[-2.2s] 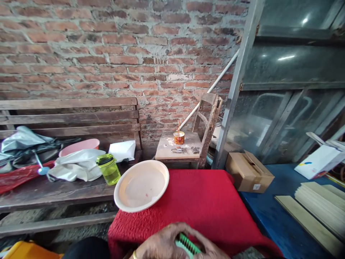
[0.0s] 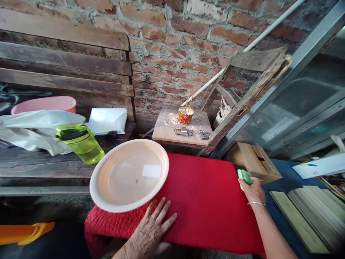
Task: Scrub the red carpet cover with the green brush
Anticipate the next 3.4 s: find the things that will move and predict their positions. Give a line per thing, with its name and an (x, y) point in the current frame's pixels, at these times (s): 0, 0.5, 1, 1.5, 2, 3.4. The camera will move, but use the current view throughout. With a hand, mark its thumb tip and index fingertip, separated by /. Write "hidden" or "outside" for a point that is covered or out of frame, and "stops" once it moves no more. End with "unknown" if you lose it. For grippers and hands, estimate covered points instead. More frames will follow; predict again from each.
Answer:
green scrub brush: (244, 178) (199, 176) (219, 178) (228, 179) (236, 180) (223, 208)
left hand: (165, 243)/(176, 215) (164, 238)/(175, 213) (171, 243)/(178, 212) (162, 217)/(172, 210) (162, 241)/(172, 213) (155, 231)/(168, 211)
right hand: (240, 176)/(249, 177) (201, 184)/(201, 173) (217, 181)/(224, 175) (172, 168)/(172, 157) (234, 181)/(241, 176) (223, 210)/(228, 199)

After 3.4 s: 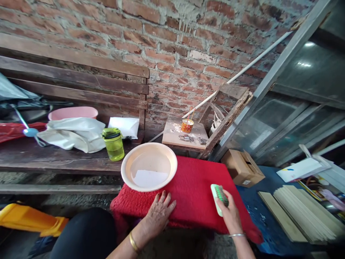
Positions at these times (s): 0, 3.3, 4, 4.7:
green scrub brush: (219, 197) (198, 200) (188, 202) (187, 196)
right hand: (219, 196)/(222, 191) (197, 203)/(200, 195) (187, 205)/(191, 194) (186, 202)/(190, 192)

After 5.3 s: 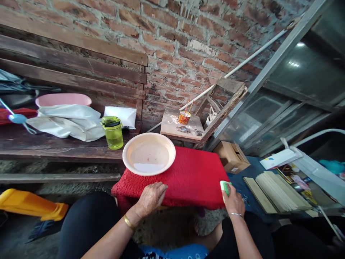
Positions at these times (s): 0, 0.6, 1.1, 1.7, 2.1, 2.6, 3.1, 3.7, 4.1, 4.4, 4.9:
green scrub brush: (225, 189) (228, 193) (202, 191) (213, 187) (164, 182) (169, 179) (237, 183) (233, 181) (203, 184) (236, 186) (199, 186)
left hand: (162, 190)/(166, 191) (163, 185)/(165, 179) (162, 185)/(164, 180) (160, 189)/(167, 184) (151, 172)/(153, 169) (159, 187)/(166, 183) (167, 187)/(169, 181) (162, 181)/(164, 178) stops
right hand: (224, 189)/(230, 186) (228, 194)/(233, 190) (203, 194)/(202, 186) (214, 187)/(215, 182) (165, 185)/(165, 176) (170, 181)/(171, 173) (237, 183)/(242, 182) (234, 180)/(237, 180) (206, 186)/(205, 179) (236, 186)/(239, 185) (201, 188)/(200, 180)

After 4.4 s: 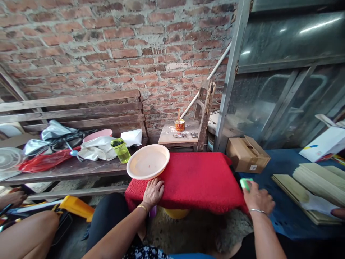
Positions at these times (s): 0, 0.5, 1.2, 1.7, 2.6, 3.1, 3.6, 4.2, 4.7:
green scrub brush: (246, 185) (198, 187) (193, 174) (202, 163) (223, 157) (183, 159) (191, 163) (202, 169) (182, 175)
left hand: (161, 185)/(164, 183) (161, 185)/(164, 183) (164, 187)/(166, 183) (165, 191)/(167, 186) (164, 192)/(167, 186) (164, 191)/(167, 185) (166, 190)/(166, 188) (167, 191)/(167, 189) (173, 213)/(173, 216)
right hand: (245, 185)/(251, 183) (199, 189)/(199, 182) (191, 175)/(194, 170) (199, 162)/(205, 159) (220, 156)/(227, 155) (183, 162)/(185, 157) unknown

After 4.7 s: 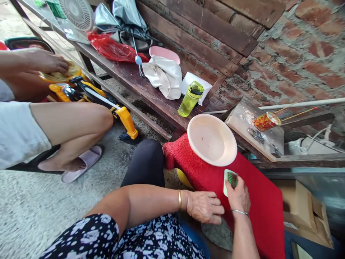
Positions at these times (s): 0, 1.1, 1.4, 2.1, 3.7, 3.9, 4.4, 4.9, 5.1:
green scrub brush: (231, 181) (246, 202) (231, 196) (265, 236) (234, 191) (226, 183) (284, 234) (261, 213) (259, 212)
left hand: (217, 221)/(213, 219) (217, 244)/(212, 239) (216, 243)/(212, 237) (210, 196)/(211, 196) (204, 171)/(206, 172) (204, 170)/(205, 171) unknown
right hand: (226, 178)/(234, 175) (245, 201)/(254, 200) (234, 201)/(240, 194) (260, 232)/(271, 233) (237, 199)/(241, 190) (225, 187)/(229, 179) (285, 237)/(292, 235) (254, 218)/(265, 211) (253, 218)/(263, 211)

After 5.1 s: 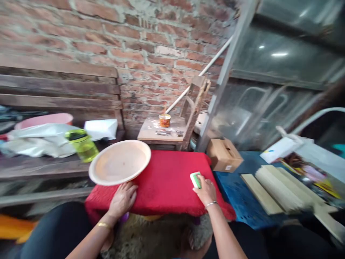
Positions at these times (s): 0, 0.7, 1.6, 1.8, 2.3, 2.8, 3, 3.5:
green scrub brush: (196, 180) (171, 173) (173, 164) (162, 166) (165, 157) (193, 153) (210, 160) (192, 181)
right hand: (196, 188)/(197, 177) (173, 178)/(173, 169) (175, 168)/(175, 161) (165, 169)/(163, 161) (167, 161)/(167, 153) (193, 155)/(195, 151) (210, 161)/(214, 158) (190, 184)/(192, 176)

